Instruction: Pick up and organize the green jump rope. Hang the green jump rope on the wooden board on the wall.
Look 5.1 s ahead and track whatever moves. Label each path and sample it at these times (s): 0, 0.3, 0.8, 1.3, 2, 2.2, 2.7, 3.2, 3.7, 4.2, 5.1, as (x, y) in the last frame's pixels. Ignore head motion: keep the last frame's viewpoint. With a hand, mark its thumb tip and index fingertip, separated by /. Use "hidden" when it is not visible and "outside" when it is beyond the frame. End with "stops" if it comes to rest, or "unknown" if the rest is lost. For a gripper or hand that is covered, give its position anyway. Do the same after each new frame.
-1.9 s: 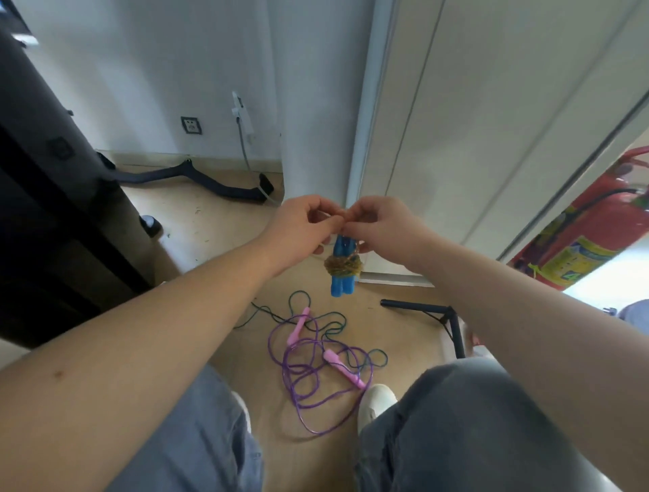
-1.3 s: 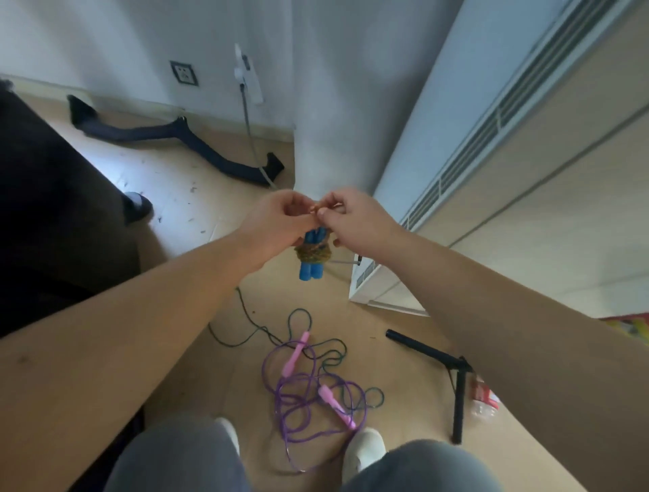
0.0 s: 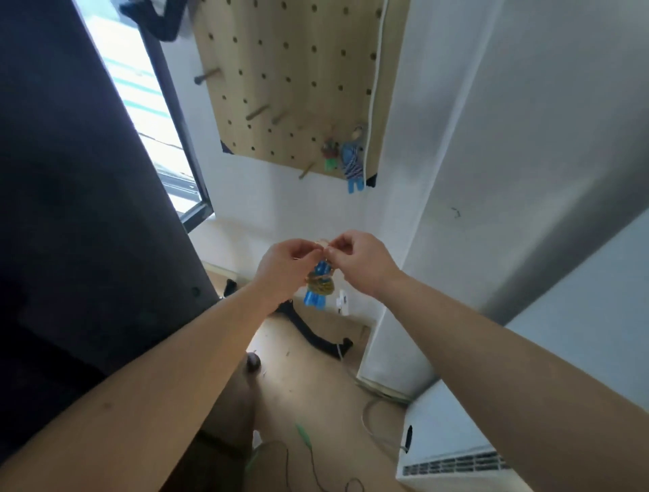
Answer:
bundled jump rope with blue handles and tan cord: (319, 284) (318, 238) (311, 184) (302, 168) (309, 158) (309, 157) (307, 150) stops
left hand: (321, 248)/(323, 247) (316, 197)/(318, 196) (307, 140)/(309, 138) (291, 127)/(296, 124) (291, 123)/(301, 123) (282, 131)/(289, 132) (297, 180)/(302, 172) (356, 298)/(358, 273) (394, 475)/(387, 428) outside outside
right hand: (326, 244)/(327, 248) (323, 192)/(326, 199) (311, 136)/(311, 137) (307, 125)/(310, 128) (314, 114)/(313, 116) (315, 111)/(309, 109) (317, 172)/(313, 161) (389, 289)/(385, 269) (442, 485)/(427, 448) outside outside

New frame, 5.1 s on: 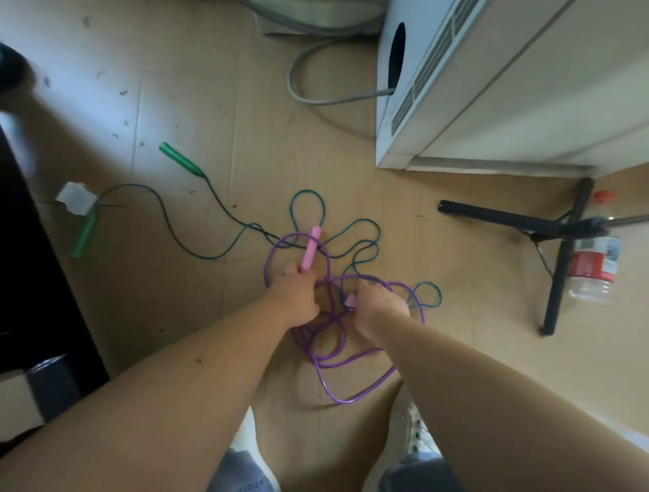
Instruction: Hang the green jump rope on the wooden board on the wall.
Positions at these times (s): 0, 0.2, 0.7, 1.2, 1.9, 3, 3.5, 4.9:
green jump rope: (284, 239) (284, 238) (311, 241) (401, 308) (318, 201) (364, 265) hidden (409, 292)
left hand: (315, 305)/(318, 276) (303, 297)/(305, 270) (335, 270)/(322, 235) (453, 447)/(427, 383) (296, 306)/(288, 308) (252, 419)/(264, 396) unknown
right hand: (356, 306)/(356, 297) (335, 289)/(339, 291) (297, 201)/(302, 246) unknown

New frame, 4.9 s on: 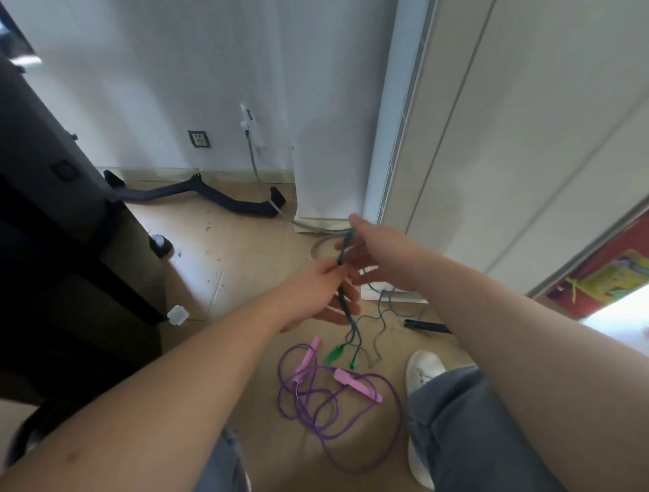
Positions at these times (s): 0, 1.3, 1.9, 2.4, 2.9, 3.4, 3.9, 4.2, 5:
green jump rope: (348, 309) (348, 292) (349, 306) (336, 322) (324, 285) (307, 281) (315, 277) (319, 273) (314, 270)
left hand: (344, 266)/(356, 278) (329, 269)/(337, 273) (313, 273)/(321, 272) (335, 279)/(353, 282) (304, 247)/(319, 242) (278, 245)/(281, 233) (285, 226)/(313, 242) (304, 265)/(304, 234) (322, 290)/(314, 301)
right hand: (348, 217)/(338, 251) (360, 245)/(361, 261) (365, 255)/(360, 276) (330, 263)/(328, 281) (313, 275)/(317, 282) (309, 294)/(308, 297) (305, 272)/(305, 288) (312, 267)/(310, 285) (340, 278)/(335, 274)

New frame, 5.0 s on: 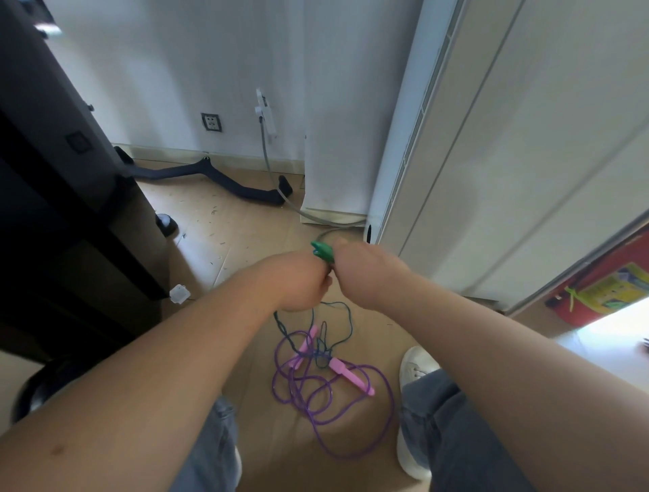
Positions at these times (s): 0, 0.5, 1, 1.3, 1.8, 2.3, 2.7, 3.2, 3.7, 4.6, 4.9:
green jump rope: (323, 254) (307, 285) (348, 223) (324, 277) (356, 226) (310, 302) (334, 237) (320, 282) (343, 223) (329, 232) (356, 239)
left hand: (331, 274)/(321, 284) (332, 244)/(310, 276) (342, 257)/(331, 271) (346, 251)/(317, 266) (329, 253)/(311, 288) (335, 239)/(293, 258) (315, 241)/(316, 267) (354, 242)/(325, 266) (327, 233)/(320, 270) (313, 237)/(312, 264) (353, 266)/(327, 289)
right hand: (349, 263)/(344, 259) (319, 291)/(319, 280) (357, 233)/(358, 237) (339, 280)/(343, 284) (360, 244)/(366, 247) (317, 307)/(318, 298) (340, 256)/(337, 256) (343, 288)/(344, 291) (345, 244)/(355, 250) (333, 253)/(338, 258) (375, 251)/(374, 249)

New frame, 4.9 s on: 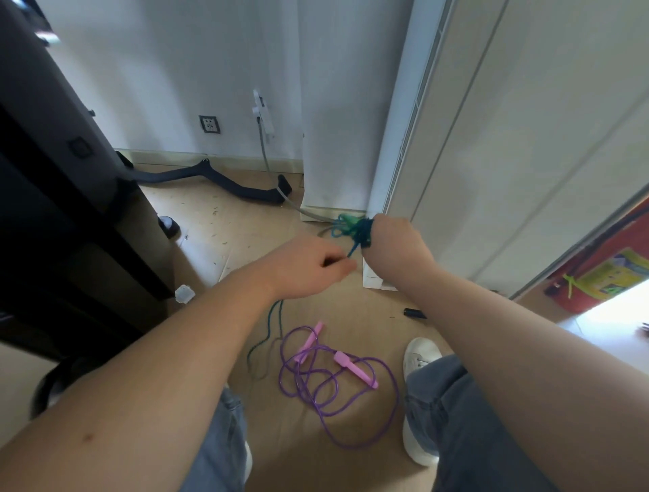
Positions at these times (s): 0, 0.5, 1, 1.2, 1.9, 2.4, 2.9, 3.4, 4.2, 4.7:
green jump rope: (357, 230) (313, 277) (347, 237) (343, 250) (340, 223) (324, 277) (342, 214) (341, 258) (322, 255) (317, 259)
left hand: (355, 255)/(330, 279) (329, 238)/(299, 266) (337, 246)/(334, 270) (352, 266)/(327, 284) (316, 230)/(327, 245) (350, 228)/(322, 253) (318, 224)/(321, 250) (344, 264)/(330, 281) (321, 230)/(325, 233) (319, 226)/(317, 225)
right hand: (375, 242)/(375, 240) (322, 293)/(323, 285) (362, 254)/(360, 250) (368, 258)/(363, 256) (349, 245)/(350, 247) (337, 281)/(346, 287) (342, 237)/(345, 240) (351, 264)/(355, 269) (338, 258)/(323, 239) (316, 239)/(302, 237)

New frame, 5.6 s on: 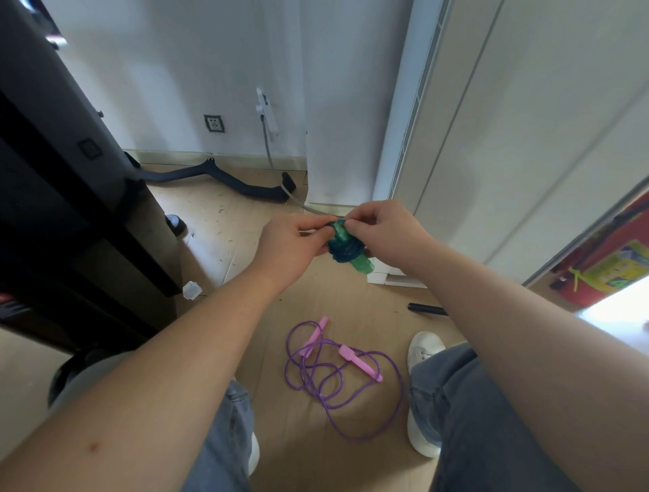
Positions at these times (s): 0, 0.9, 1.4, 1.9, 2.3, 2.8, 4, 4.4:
green jump rope: (347, 246) (332, 247) (344, 253) (337, 245) (341, 245) (345, 247) (343, 277) (351, 288)
left hand: (328, 229)/(335, 216) (321, 232)/(324, 232) (327, 231)/(327, 236) (323, 227)/(325, 230) (326, 230)/(331, 221) (325, 226)/(336, 228) (297, 239)/(299, 229) (305, 251)/(304, 240)
right hand: (347, 221)/(340, 228) (331, 224)/(324, 221) (338, 225)/(334, 227) (335, 226)/(331, 231) (342, 221)/(337, 224) (336, 217)/(331, 216) (308, 276)/(315, 255) (320, 281)/(322, 233)

